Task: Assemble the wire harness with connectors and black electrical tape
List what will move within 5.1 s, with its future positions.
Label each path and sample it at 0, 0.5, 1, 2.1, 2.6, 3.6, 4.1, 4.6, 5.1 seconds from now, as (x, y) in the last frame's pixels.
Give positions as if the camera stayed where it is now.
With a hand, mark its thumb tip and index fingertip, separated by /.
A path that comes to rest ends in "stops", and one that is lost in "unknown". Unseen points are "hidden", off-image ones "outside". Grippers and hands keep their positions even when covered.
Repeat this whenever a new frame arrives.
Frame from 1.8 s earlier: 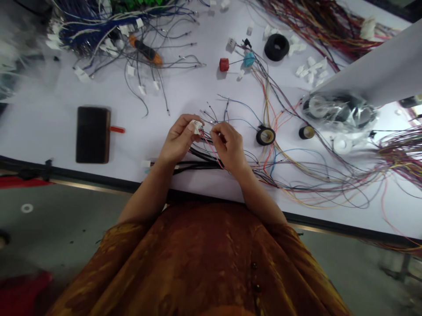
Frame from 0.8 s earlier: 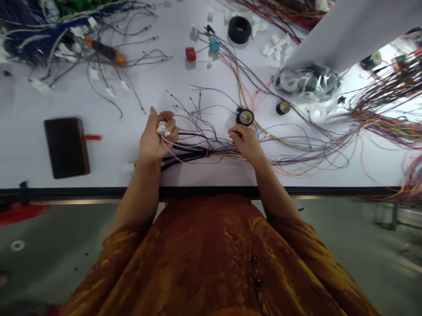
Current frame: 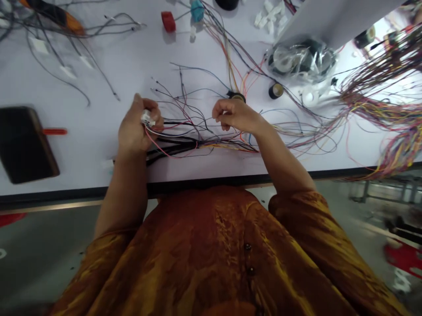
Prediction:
multicolored wire harness: (224, 142) (226, 143) (221, 143) (222, 136) (222, 136) (220, 138) (221, 136) (216, 137) (213, 136)
white plastic connector: (147, 118) (148, 118) (147, 116) (144, 103) (145, 102) (152, 107) (135, 103) (123, 110) (125, 110)
black tape roll with tan core: (237, 98) (237, 98) (237, 98) (237, 98) (237, 98) (237, 98) (232, 100) (207, 49) (201, 30)
left hand: (127, 88)/(152, 107) (129, 88)/(152, 107) (123, 83)/(154, 103) (132, 90)/(148, 95) (135, 95)/(147, 94) (148, 98)/(158, 102) (156, 92)/(158, 99) (131, 106)/(127, 106) (128, 111)/(122, 110)
right hand: (214, 123)/(214, 120) (214, 115)/(214, 117) (208, 126)/(216, 130) (169, 108)/(173, 112) (169, 108)/(172, 116) (168, 111)/(173, 120) (216, 106)/(218, 97) (216, 74)/(221, 49) (242, 140)/(242, 142)

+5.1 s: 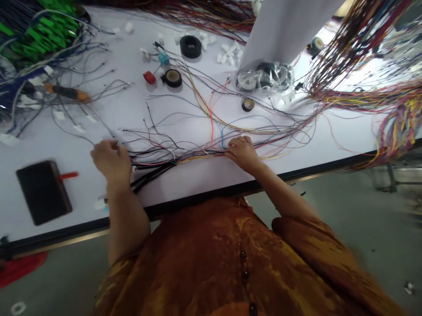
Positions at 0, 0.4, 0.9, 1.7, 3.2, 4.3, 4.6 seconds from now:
left hand: (125, 148)/(119, 148) (179, 133)/(182, 131) (199, 140)/(200, 141) (208, 138)/(208, 134) (223, 140)/(221, 136) (200, 107)/(195, 104) (202, 117)/(200, 114)
right hand: (225, 152)/(227, 154) (222, 137)/(218, 140) (213, 144)/(211, 146) (214, 146)/(215, 146) (226, 136)/(228, 137) (217, 140)/(218, 146) (220, 138)/(219, 144)

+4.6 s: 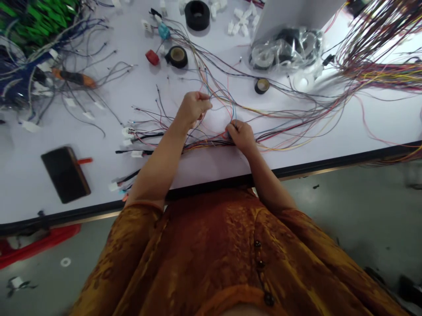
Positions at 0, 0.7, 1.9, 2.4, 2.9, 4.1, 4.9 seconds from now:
left hand: (209, 101)/(207, 97) (168, 63)/(170, 59) (95, 88)/(52, 35) (180, 208)/(185, 206) (202, 150)/(207, 152) (226, 120)/(226, 124) (70, 86)/(78, 88)
right hand: (229, 125)/(227, 132) (232, 126)/(230, 123) (230, 125)/(229, 126) (231, 124)/(230, 126) (229, 122)/(229, 126) (231, 124)/(234, 128) (233, 125)/(233, 126)

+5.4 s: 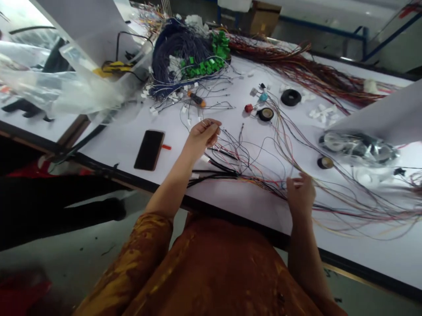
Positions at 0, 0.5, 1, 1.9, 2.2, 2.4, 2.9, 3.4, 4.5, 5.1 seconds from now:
multicolored wire harness: (256, 181) (257, 179) (261, 180) (263, 183) (268, 186) (268, 184) (265, 182) (262, 181) stops
white plastic connector: hidden hidden hidden (211, 139) (216, 138) (220, 140) (223, 143) (225, 144) (227, 148) (233, 147)
left hand: (221, 121)/(219, 125) (230, 112)/(230, 120) (221, 117)/(220, 125) (217, 144)/(218, 137) (220, 136)/(221, 134) (222, 134)/(225, 134) (223, 137)/(228, 141) (226, 137)/(229, 141) (231, 141)/(232, 141) (234, 144)/(236, 144)
right hand: (290, 177)/(295, 174) (238, 132)/(236, 130) unknown

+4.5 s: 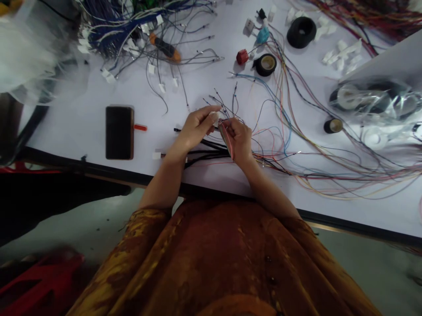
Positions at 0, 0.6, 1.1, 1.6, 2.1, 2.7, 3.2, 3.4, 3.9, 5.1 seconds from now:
multicolored wire harness: (257, 161) (260, 160) (243, 152) (268, 160) (266, 159) (267, 160) (262, 159) (260, 159) (268, 159) (265, 163)
white plastic connector: (216, 121) (224, 120) (216, 111) (212, 114) (211, 114) (213, 116) (216, 121) (217, 123) (203, 121) (196, 124)
small black connector: (261, 14) (261, 14) (261, 14) (261, 14) (261, 14) (261, 14) (261, 14) (261, 14) (261, 14) (298, 34)
left hand: (220, 112)/(222, 112) (224, 115)/(227, 115) (215, 103)/(220, 106) (211, 106)/(215, 107) (213, 104)/(216, 107) (212, 107)/(217, 108) (215, 113)/(221, 111) (218, 114)/(223, 112) (216, 118)/(211, 121) (196, 109)/(197, 110)

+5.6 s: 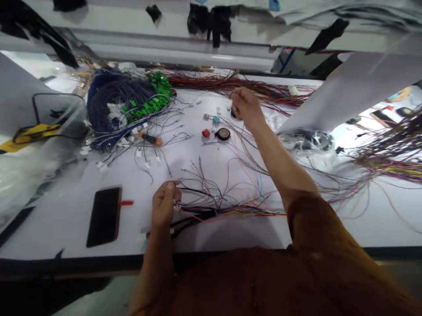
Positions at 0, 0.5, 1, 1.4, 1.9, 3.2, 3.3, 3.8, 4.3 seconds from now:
multicolored wire harness: (241, 211) (240, 221) (234, 219) stops
white plastic connector: (176, 205) (173, 207) (168, 213) (170, 215) (170, 215) (172, 217) stops
small black connector: (213, 144) (177, 187) (172, 193) (176, 199) (177, 202) (181, 209) stops
left hand: (172, 181)/(179, 182) (173, 183)/(176, 193) (169, 188)/(171, 193) (170, 193)/(174, 197) (174, 197)/(177, 200) (177, 205)/(180, 204) (177, 205)/(180, 203) (174, 203)/(178, 203) (174, 205)/(177, 203)
right hand: (231, 98)/(229, 101) (206, 203)/(205, 202) (256, 164)/(255, 161) (212, 189)/(211, 188) (218, 184)/(218, 184) (223, 190)/(224, 187) (224, 192)/(224, 190) (220, 200)/(213, 195) (215, 198)/(214, 200)

